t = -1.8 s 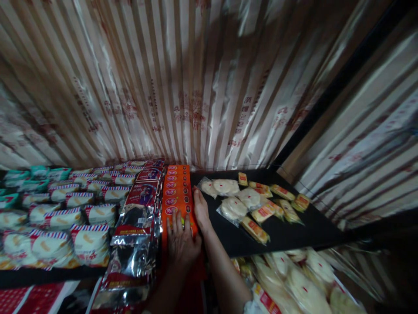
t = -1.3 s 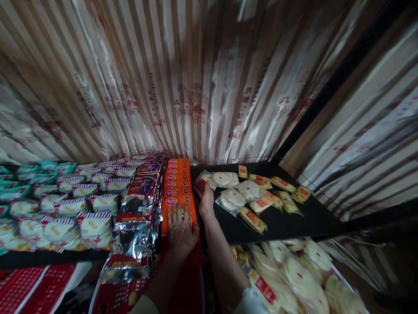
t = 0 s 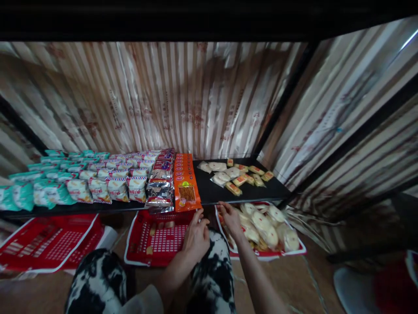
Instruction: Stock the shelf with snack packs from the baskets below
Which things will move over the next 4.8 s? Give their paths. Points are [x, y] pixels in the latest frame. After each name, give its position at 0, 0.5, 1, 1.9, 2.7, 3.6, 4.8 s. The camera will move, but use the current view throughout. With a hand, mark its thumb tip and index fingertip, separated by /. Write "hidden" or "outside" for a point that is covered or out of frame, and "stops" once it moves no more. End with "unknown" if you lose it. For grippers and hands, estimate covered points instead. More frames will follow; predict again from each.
round white rice cracker pack: [222, 177] [222, 177] [222, 177] [222, 177] [222, 177] [221, 179] [212, 174]
left hand: [203, 228]/[211, 223] [205, 239]/[213, 233] [232, 273]/[241, 269] [252, 285]/[263, 282] [262, 231]/[263, 228] [223, 179]/[223, 177] [212, 172]/[210, 172]
right hand: [220, 205]/[218, 203] [233, 246]/[228, 242] [270, 278]/[263, 271] [292, 261]/[283, 252] [291, 230]/[281, 227] [227, 183]/[224, 176] [225, 165]/[221, 167]

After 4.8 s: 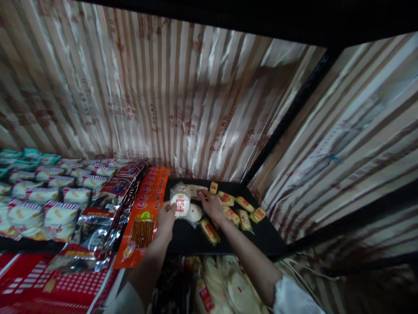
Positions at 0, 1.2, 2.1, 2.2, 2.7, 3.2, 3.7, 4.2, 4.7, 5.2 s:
round white rice cracker pack: [180, 205] [178, 174] [176, 174] [176, 173] stops
round white rice cracker pack: [195, 191] [195, 191] [195, 191] [195, 191] [194, 196] [189, 195] [189, 189] [177, 185] [177, 178] [175, 176]
left hand: [181, 202]/[179, 201] [173, 184]/[172, 178] [176, 187]/[179, 181] [176, 187]/[179, 183] [184, 196]/[187, 193] [187, 202]/[188, 194] [186, 191]/[186, 190] [178, 191]/[178, 191] [174, 191]/[176, 186] [175, 189]/[178, 182]
right hand: [200, 193]/[196, 195] [181, 176]/[181, 178] [183, 176]/[185, 176] [186, 179]/[187, 177] [200, 209]/[192, 194] [203, 199]/[194, 190] [197, 192]/[198, 189] [185, 190]/[188, 191] [185, 176]/[184, 178] [182, 177]/[182, 178]

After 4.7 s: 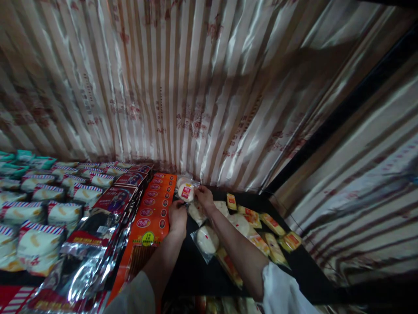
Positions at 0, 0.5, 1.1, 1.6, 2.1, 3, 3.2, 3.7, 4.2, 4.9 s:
round white rice cracker pack: [197, 213] [197, 213] [197, 212] [196, 221] [195, 224] [189, 203] [186, 198] [185, 193] stops
round white rice cracker pack: [207, 240] [207, 240] [207, 240] [207, 240] [207, 240] [207, 240] [207, 240] [207, 240] [207, 240] [218, 259]
left hand: [182, 207]/[185, 201] [182, 203]/[186, 194] [185, 207]/[189, 201] [186, 219]/[186, 216] [188, 212]/[188, 212] unknown
right hand: [194, 187]/[193, 190] [191, 187]/[190, 188] [199, 206]/[198, 203] [200, 218]/[195, 217] [192, 234]/[190, 214] [193, 205]/[191, 204] [190, 200]/[189, 199] [189, 198]/[189, 196] [191, 198]/[193, 195] [213, 218]/[208, 212]

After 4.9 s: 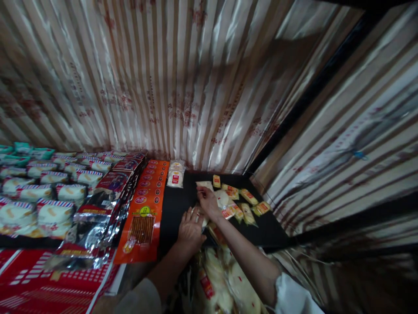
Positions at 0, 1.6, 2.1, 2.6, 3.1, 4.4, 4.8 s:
round white rice cracker pack: [202, 222] [179, 201] [181, 194] [177, 184] [180, 182] hidden [175, 180]
left hand: [205, 237]/[204, 215] [175, 199]/[177, 196] [175, 191]/[173, 182] [174, 192]/[177, 184] [176, 191]/[176, 184] [114, 210]/[128, 192] outside/[8, 205]
right hand: [200, 192]/[197, 189] [186, 203]/[190, 196] [182, 194]/[183, 192] [180, 184]/[181, 184] [181, 184]/[185, 181] unknown

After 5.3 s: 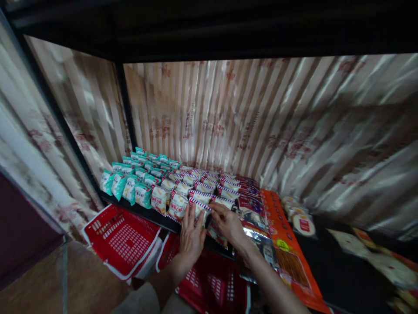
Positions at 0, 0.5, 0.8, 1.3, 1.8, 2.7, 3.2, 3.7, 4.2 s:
left hand: [200, 228]/[204, 211] [192, 224]/[199, 209] [170, 211]/[176, 199] [163, 204]/[168, 195] [160, 207]/[166, 198] [162, 206]/[168, 197] stops
right hand: [213, 211]/[208, 206] [205, 208]/[200, 205] [210, 215]/[207, 211] [193, 222]/[193, 218] [172, 223]/[173, 220] [173, 190]/[171, 186] [171, 182]/[168, 186] [178, 174]/[179, 178] [174, 171]/[174, 177]

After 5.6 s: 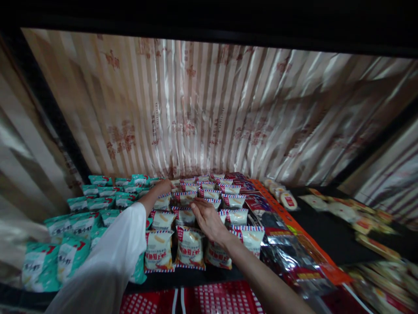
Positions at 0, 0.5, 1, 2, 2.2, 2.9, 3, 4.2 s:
white snack bag with striped edges: [189, 247] [189, 247] [189, 247] [189, 247] [186, 239] [189, 243] stops
left hand: [175, 190]/[172, 188] [185, 197]/[185, 195] [180, 196]/[181, 195] [201, 288]/[205, 280] [198, 279]/[202, 269] [197, 279]/[200, 262] stops
right hand: [192, 205]/[187, 212] [199, 194]/[197, 206] [191, 205]/[190, 215] [196, 224]/[195, 231] [193, 222]/[193, 231] [191, 182]/[192, 190] [191, 182]/[192, 190] [215, 185]/[220, 194]

